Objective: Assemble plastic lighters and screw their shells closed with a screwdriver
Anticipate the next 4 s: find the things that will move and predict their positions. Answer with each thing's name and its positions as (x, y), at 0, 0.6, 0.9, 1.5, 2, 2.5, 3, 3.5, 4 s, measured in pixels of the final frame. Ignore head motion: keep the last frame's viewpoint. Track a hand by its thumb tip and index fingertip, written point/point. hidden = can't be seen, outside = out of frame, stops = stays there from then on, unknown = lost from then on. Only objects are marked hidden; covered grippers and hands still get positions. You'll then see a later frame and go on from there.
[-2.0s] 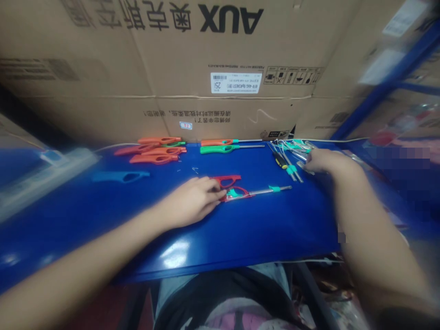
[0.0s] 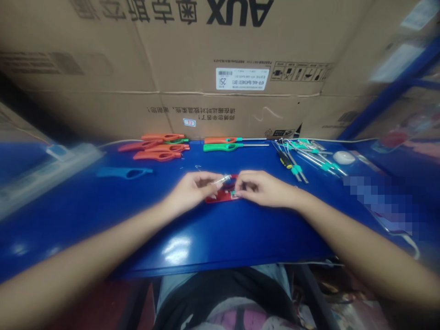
left hand: (225, 185)/(225, 179) (227, 188)/(226, 184) stops
right hand: (238, 194)/(239, 195) (234, 192)/(239, 187) (242, 198)/(239, 194) (246, 195)/(243, 195) (239, 191)/(242, 189) (232, 187)/(237, 190) stops

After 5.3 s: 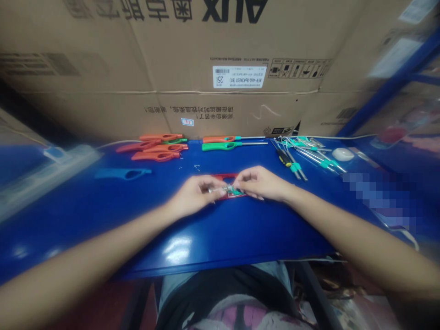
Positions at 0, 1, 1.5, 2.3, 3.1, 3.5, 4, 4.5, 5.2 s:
left hand: (227, 193)/(226, 188) (228, 192)/(227, 187) (227, 191)/(226, 185) (228, 191)/(227, 185) (228, 189)/(226, 184) (227, 190)/(226, 184) (228, 188)/(226, 183) (228, 188)/(226, 182) (218, 198)/(223, 196)

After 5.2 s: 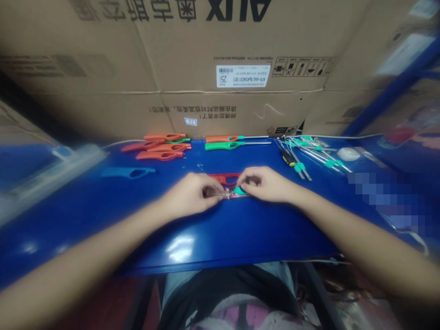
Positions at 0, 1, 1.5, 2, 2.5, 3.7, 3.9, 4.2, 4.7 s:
left hand: (221, 198)/(226, 195) (221, 196)/(226, 194) (222, 196)/(224, 194) (218, 197)/(221, 194) (216, 198)/(220, 194) (205, 182)/(213, 182) (205, 184)/(211, 183) (203, 184)/(211, 182) (214, 182)/(215, 173)
right hand: (243, 187)/(239, 188) (246, 195)/(240, 191) (248, 196)/(238, 192) (250, 193)/(238, 191) (250, 192)/(238, 190) (255, 178)/(237, 181) (249, 180)/(239, 181) (245, 181)/(245, 181) (243, 173)/(247, 173)

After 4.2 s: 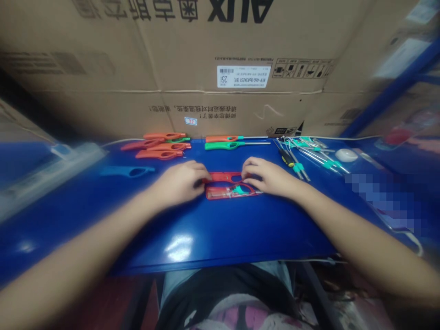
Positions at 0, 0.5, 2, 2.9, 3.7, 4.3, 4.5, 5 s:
red lighter body with green trigger and metal tube: (232, 192) (232, 192) (233, 196) (231, 194) (230, 181) (230, 187) (230, 190) (229, 182)
red lighter shell cover half: (223, 177) (224, 175) (228, 191) (229, 190) (228, 177) (228, 185) (228, 187) (225, 180)
left hand: (203, 183)/(210, 182) (213, 181)/(214, 172) (217, 199)/(218, 191) (216, 198)/(213, 195) (216, 184)/(212, 183) (222, 192)/(220, 187) (225, 195)/(219, 192) (217, 187)/(210, 188)
right hand: (245, 180)/(244, 181) (243, 172)/(247, 172) (242, 198)/(237, 188) (244, 196)/(237, 188) (244, 181)/(245, 180) (238, 193)/(231, 183) (238, 191)/(231, 189) (244, 181)/(246, 181)

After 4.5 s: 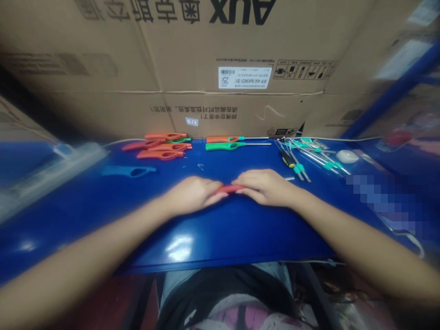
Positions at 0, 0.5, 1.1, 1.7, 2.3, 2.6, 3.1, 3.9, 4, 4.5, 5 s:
red lighter body with green trigger and metal tube: (231, 191) (230, 182) (221, 170) (225, 180) (226, 185) (225, 184) (233, 186) (240, 187) (241, 189) stops
red lighter shell cover half: (229, 188) (226, 180) (215, 169) (220, 179) (219, 184) (218, 184) (226, 185) (232, 188) (233, 189) stops
black and yellow screwdriver: (287, 159) (287, 159) (287, 159) (287, 159) (287, 159) (287, 159) (287, 159) (276, 141) (257, 148) (208, 146) (217, 142)
left hand: (225, 196)/(220, 193) (218, 188)/(211, 189) (209, 178)/(199, 178) (217, 187)/(207, 188) (221, 194)/(207, 196) (221, 193)/(207, 195) (219, 192)/(222, 180) (218, 199)/(228, 188) (221, 200)/(230, 188) (222, 201)/(232, 187) (223, 203)/(235, 191)
right hand: (239, 191)/(232, 189) (245, 181)/(247, 182) (261, 169)/(261, 167) (246, 180)/(245, 180) (247, 186)/(249, 188) (244, 187)/(247, 188) (253, 175)/(259, 174) (279, 139)/(275, 140) (264, 141)/(260, 146) (209, 146)/(206, 144) (224, 131)/(228, 146)

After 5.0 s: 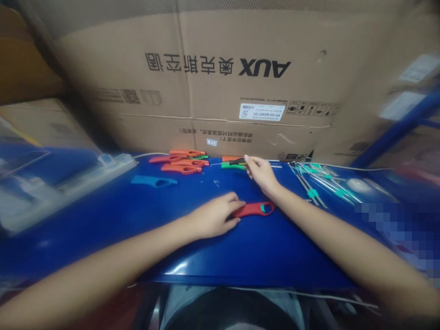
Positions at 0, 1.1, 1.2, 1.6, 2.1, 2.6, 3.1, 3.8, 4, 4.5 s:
red lighter body with green trigger and metal tube: (256, 210) (266, 211) (266, 211) (266, 211) (266, 211) (266, 210) (265, 211) (261, 212) stops
red lighter shell cover half: (251, 209) (261, 211) (261, 211) (261, 211) (261, 211) (262, 211) (261, 211) (258, 211) stops
black and yellow screwdriver: (237, 162) (279, 181) (279, 180) (278, 182) (285, 179) (289, 181) (289, 182) (287, 191) (282, 192) (290, 190)
left hand: (239, 219)/(250, 208) (248, 209)/(246, 202) (248, 210)/(246, 204) (249, 207)/(246, 208) (249, 212)/(244, 212) (250, 215)/(245, 214) (249, 217)/(246, 217) (251, 225)/(248, 225) (252, 229)/(249, 229) (252, 224)/(249, 225)
right hand: (243, 154)/(245, 166) (285, 164)/(276, 173) (284, 166)/(276, 173) (282, 165)/(275, 174) (274, 173)/(276, 174) (280, 174)/(282, 175) (282, 176)/(283, 177) (270, 197)/(285, 176) (270, 200)/(275, 175) (269, 198)/(285, 172)

